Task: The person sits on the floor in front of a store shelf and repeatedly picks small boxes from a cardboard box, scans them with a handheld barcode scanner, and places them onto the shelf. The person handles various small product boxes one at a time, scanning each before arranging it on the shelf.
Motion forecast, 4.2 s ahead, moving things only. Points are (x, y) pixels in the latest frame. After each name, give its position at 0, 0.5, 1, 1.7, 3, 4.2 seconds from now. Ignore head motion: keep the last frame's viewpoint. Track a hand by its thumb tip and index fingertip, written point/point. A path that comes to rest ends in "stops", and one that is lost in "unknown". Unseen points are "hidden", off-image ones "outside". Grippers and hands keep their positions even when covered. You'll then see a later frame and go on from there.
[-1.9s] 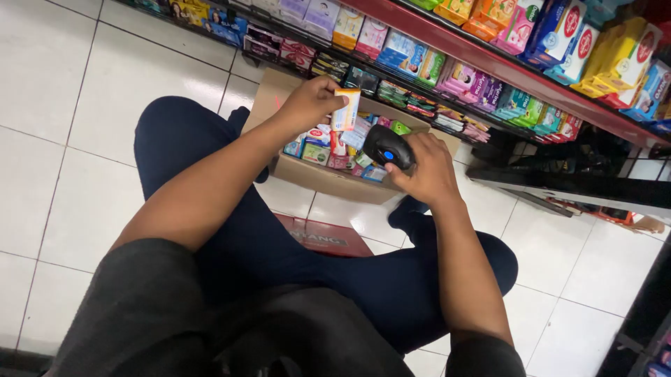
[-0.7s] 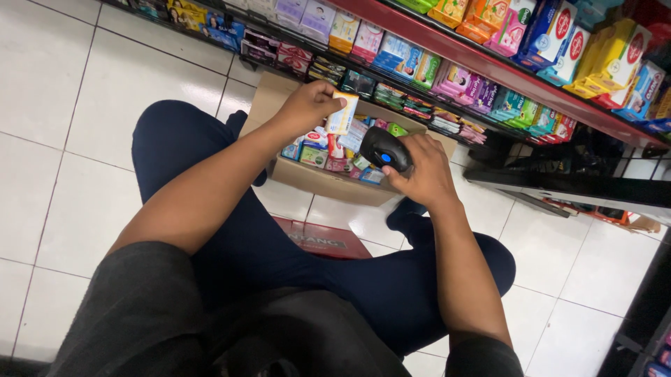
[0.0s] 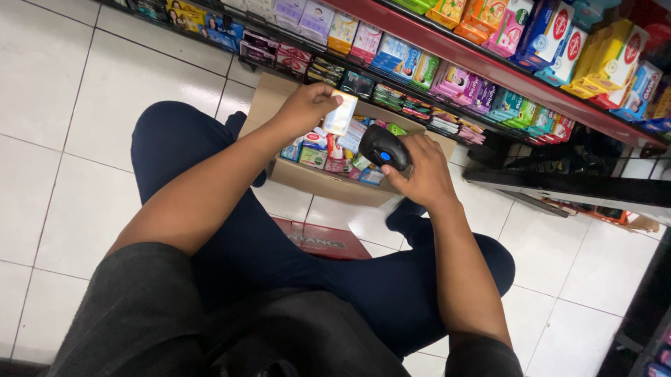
black handheld barcode scanner: (385, 150) (379, 157) (370, 163) (359, 184) (375, 157) (365, 170)
white and orange soap box: (340, 113) (338, 108) (355, 123) (359, 153) (409, 109) (395, 39)
left hand: (341, 99)/(339, 103) (348, 85)/(352, 99) (371, 140)/(370, 130) (362, 176)/(363, 149) (364, 178)/(377, 141) (343, 185)/(357, 157)
right hand: (383, 170)/(399, 143) (383, 166)/(392, 142) (375, 172)/(391, 120) (374, 163)/(371, 136) (416, 125)/(411, 126) (387, 41)/(403, 35)

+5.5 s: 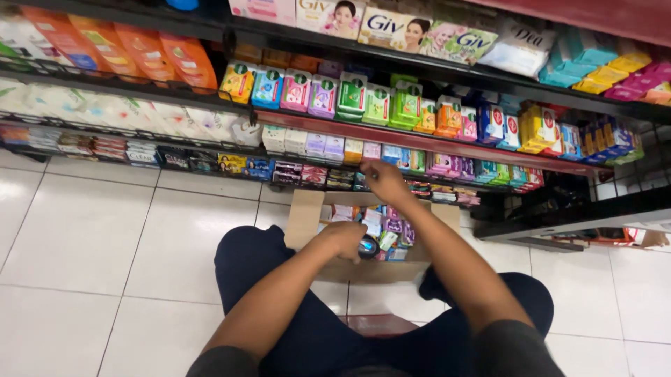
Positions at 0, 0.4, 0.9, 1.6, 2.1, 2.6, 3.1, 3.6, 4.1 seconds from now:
black handheld barcode scanner: (367, 246) (380, 240) (391, 240) (388, 239) (387, 232) (403, 218) (396, 227) stops
light blue soap box: hidden hidden (353, 229) (342, 238) (345, 226) (350, 206) (349, 199) (353, 203) (352, 204)
left hand: (354, 263)/(359, 236) (374, 259)/(382, 232) (335, 291)/(331, 278) (347, 244)/(339, 248) (342, 234)/(339, 226) (349, 209)/(345, 193) (348, 200)/(342, 188) (352, 204)/(347, 191) (353, 204)/(347, 192)
right hand: (366, 178)/(364, 168) (390, 265)/(380, 252) (401, 255)/(403, 240) (398, 251)/(398, 239) (395, 246)/(395, 231) (414, 231)/(413, 210) (413, 242)/(403, 221) stops

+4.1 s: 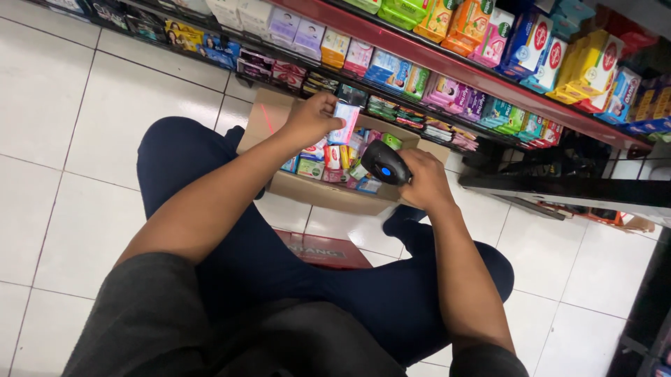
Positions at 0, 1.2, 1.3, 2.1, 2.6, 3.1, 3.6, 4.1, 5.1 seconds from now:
black handheld barcode scanner: (385, 163) (387, 159) (385, 159) (385, 156) (366, 171) (373, 167) (374, 175) (367, 175) (376, 184)
light blue soap box: (343, 123) (335, 118) (333, 113) (356, 125) (370, 146) (384, 146) (421, 124) (419, 76) (433, 78)
left hand: (344, 123)/(340, 105) (336, 99)/(345, 104) (339, 95)/(350, 107) (355, 137)/(349, 115) (368, 158)/(369, 142) (373, 187)/(380, 158) (366, 183)/(374, 156) (354, 182)/(361, 163) (364, 191)/(376, 171)
right hand: (404, 181)/(396, 155) (403, 177)/(398, 150) (403, 176)/(397, 150) (386, 168)/(409, 122) (373, 170)/(387, 142) (382, 164)/(387, 144) (415, 139)/(411, 144) (423, 68)/(413, 88) (427, 70)/(444, 61)

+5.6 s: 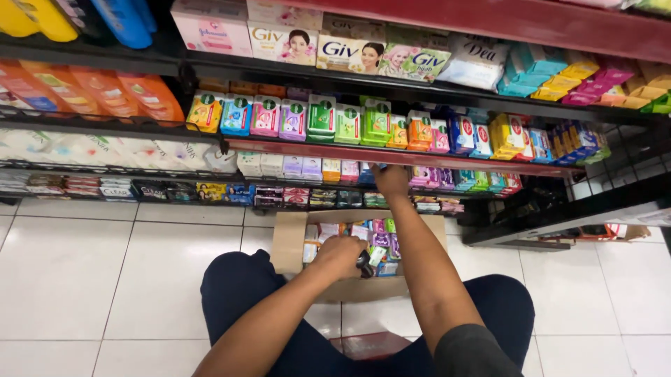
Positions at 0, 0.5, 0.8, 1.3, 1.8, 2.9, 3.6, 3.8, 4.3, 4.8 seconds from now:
black handheld barcode scanner: (363, 263) (363, 263) (363, 263) (362, 261) (361, 261) (381, 253) (385, 247) (382, 246) (377, 246) (384, 219)
yellow Lifebuoy soap box: (335, 244) (335, 244) (335, 244) (335, 244) (335, 244) (335, 244) (335, 244) (335, 244) (332, 242) (341, 225)
left hand: (357, 274)/(361, 253) (355, 273)/(360, 251) (355, 274)/(359, 252) (354, 271)/(360, 249) (353, 271)/(358, 248) (344, 266)/(337, 242) (338, 261)/(337, 251) (350, 262)/(345, 252) (343, 258)/(339, 255) (339, 221)/(333, 212)
right hand: (369, 163)/(381, 156) (371, 164)/(382, 158) (371, 164)/(381, 162) (369, 163)/(377, 159) (368, 161)/(378, 161) (400, 263)/(390, 246) (401, 260)/(402, 250) (396, 258)/(397, 247) (393, 259)/(394, 249) (390, 241)/(394, 230)

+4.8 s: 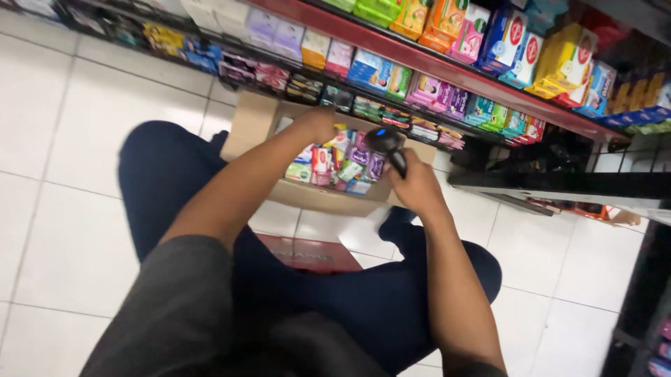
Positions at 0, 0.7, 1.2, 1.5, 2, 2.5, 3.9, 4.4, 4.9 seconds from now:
black handheld barcode scanner: (386, 145) (365, 181) (359, 181) (358, 183) (355, 185) (355, 186) (405, 147) (409, 149) (378, 162)
yellow Lifebuoy soap box: (338, 135) (326, 134) (329, 136) (330, 139) (329, 141) (330, 142) (373, 175) (360, 148) (349, 164)
left hand: (336, 130)/(332, 117) (323, 141)/(326, 127) (324, 120)/(337, 125) (329, 125)/(338, 129) (331, 130)/(339, 132) (332, 131)/(340, 133) (368, 175)/(370, 158) (353, 147)/(353, 135) (359, 155)/(340, 142)
right hand: (384, 174)/(394, 161) (374, 203)/(376, 184) (366, 201)/(368, 179) (365, 201)/(367, 180) (364, 202)/(363, 182) (366, 202)/(363, 181) (410, 157)/(394, 145) (394, 157)/(386, 159) (343, 186)/(363, 163)

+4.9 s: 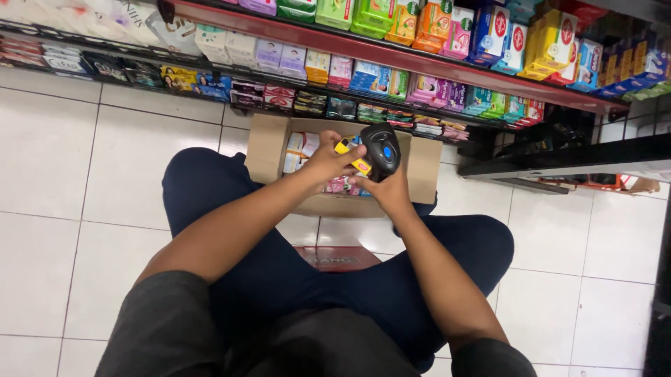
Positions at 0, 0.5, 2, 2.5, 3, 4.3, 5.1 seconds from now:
black handheld barcode scanner: (382, 152) (375, 151) (357, 166) (359, 162) (339, 118) (338, 102) (341, 103)
yellow Lifebuoy soap box: (353, 158) (361, 168) (368, 179) (375, 176) (499, 120) (566, 15) (566, 12)
left hand: (362, 147)/(342, 139) (370, 155)/(366, 131) (354, 188)/(361, 148) (356, 184)/(361, 143) (336, 136)/(331, 98) (329, 114)/(326, 84) (332, 113)/(330, 85)
right hand: (351, 179)/(367, 155) (359, 178)/(365, 158) (359, 188)/(363, 167) (361, 181)/(372, 148) (499, 140)/(504, 135) (563, 16)/(567, 28) (563, 14)/(569, 25)

